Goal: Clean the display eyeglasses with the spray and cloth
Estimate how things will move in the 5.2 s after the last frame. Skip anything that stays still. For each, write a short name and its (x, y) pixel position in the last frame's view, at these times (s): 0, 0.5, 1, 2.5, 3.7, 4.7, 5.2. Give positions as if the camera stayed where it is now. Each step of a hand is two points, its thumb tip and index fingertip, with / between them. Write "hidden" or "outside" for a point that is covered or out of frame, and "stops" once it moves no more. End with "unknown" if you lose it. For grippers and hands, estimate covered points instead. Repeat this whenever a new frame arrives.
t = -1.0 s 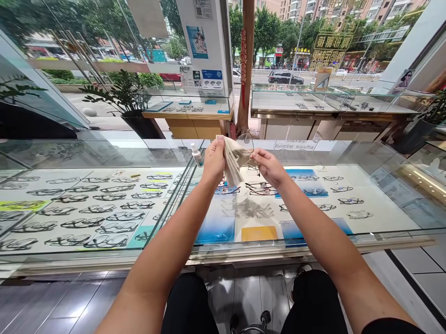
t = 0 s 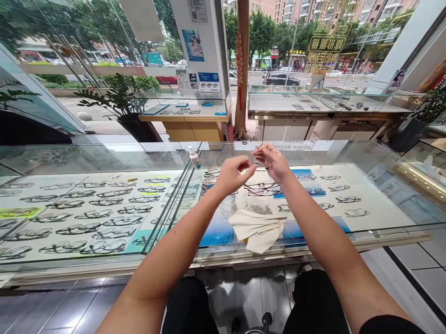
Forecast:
thin metal-frame eyeglasses: (252, 151) (242, 154) (241, 156) (250, 94) stops
left hand: (257, 166)/(249, 172) (247, 161)/(242, 138) (248, 161)/(243, 143) (243, 105)/(223, 85) (239, 105)/(221, 88) (243, 103)/(222, 89) (244, 101)/(219, 86)
right hand: (260, 146)/(262, 152) (252, 157)/(256, 164) (252, 157)/(257, 163) (265, 106)/(273, 86) (271, 102)/(280, 92) (273, 101)/(282, 89) (274, 99)/(281, 86)

